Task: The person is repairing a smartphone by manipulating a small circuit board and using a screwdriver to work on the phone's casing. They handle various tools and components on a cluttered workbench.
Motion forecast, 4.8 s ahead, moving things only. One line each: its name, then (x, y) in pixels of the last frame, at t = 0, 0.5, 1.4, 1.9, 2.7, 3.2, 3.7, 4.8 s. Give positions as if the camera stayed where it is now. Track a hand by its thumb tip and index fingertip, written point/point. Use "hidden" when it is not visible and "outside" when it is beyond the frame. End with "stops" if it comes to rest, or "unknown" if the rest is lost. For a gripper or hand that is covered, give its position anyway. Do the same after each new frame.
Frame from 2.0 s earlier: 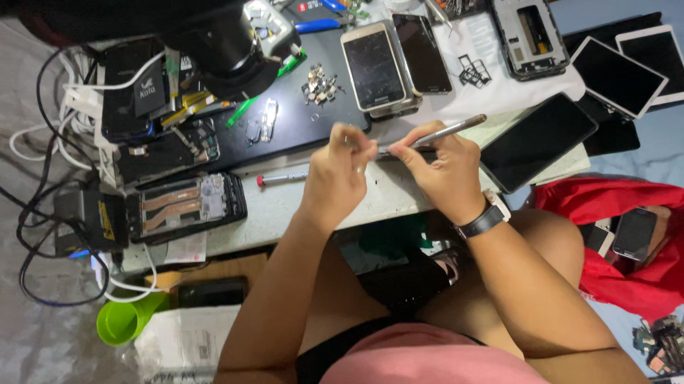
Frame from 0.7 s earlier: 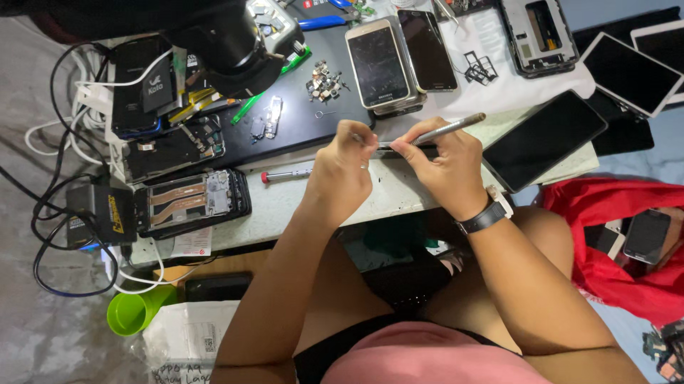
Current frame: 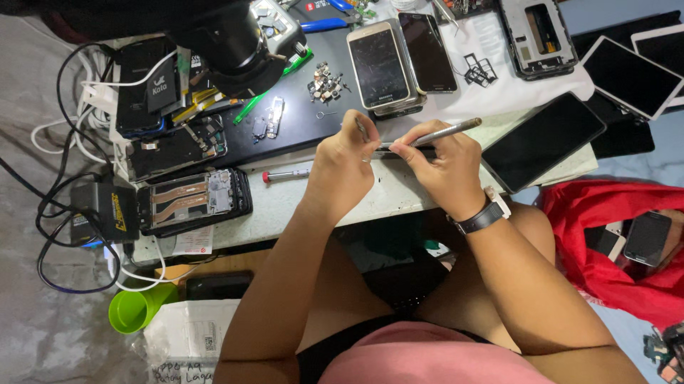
thin metal tweezers: (363, 133) (352, 151) (357, 135) (355, 137) (355, 138) (341, 139) (330, 136) (324, 150)
left hand: (370, 148)/(367, 130) (365, 147)/(357, 141) (373, 140)/(361, 133) (368, 144)/(357, 132) (369, 145)/(362, 135) (363, 143)/(349, 137) (355, 141)/(340, 136) (344, 145)/(328, 145)

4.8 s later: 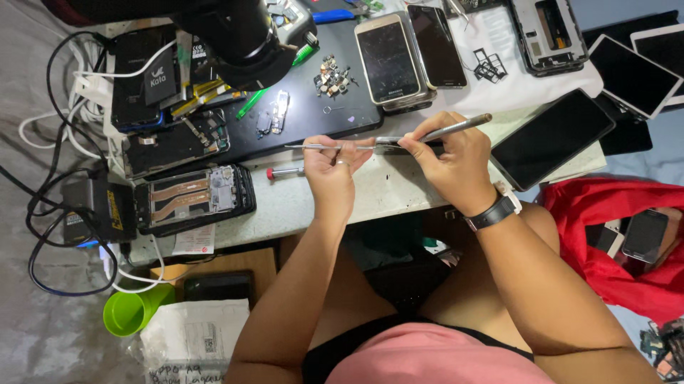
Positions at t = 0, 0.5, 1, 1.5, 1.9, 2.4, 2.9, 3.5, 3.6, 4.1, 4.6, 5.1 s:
thin metal tweezers: (329, 147) (332, 149) (333, 135) (340, 145) (333, 137) (343, 141) (338, 137) (336, 138) (334, 137) (341, 137) (345, 140) (348, 143)
left hand: (350, 142)/(333, 142) (355, 143)/(338, 140) (359, 141)/(342, 132) (361, 142)/(346, 139) (359, 139)/(339, 135) (367, 142)/(350, 138) (366, 138)/(349, 136) (364, 135)/(347, 135) (361, 135)/(346, 134) (365, 138)/(348, 135) (369, 141)/(352, 137) (371, 143)/(357, 141)

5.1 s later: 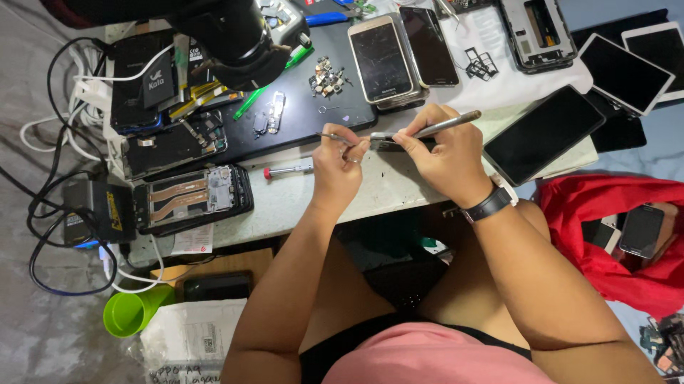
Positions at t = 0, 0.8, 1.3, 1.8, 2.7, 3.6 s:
thin metal tweezers: (342, 140) (341, 138) (340, 138) (334, 135) (335, 138) (328, 139)

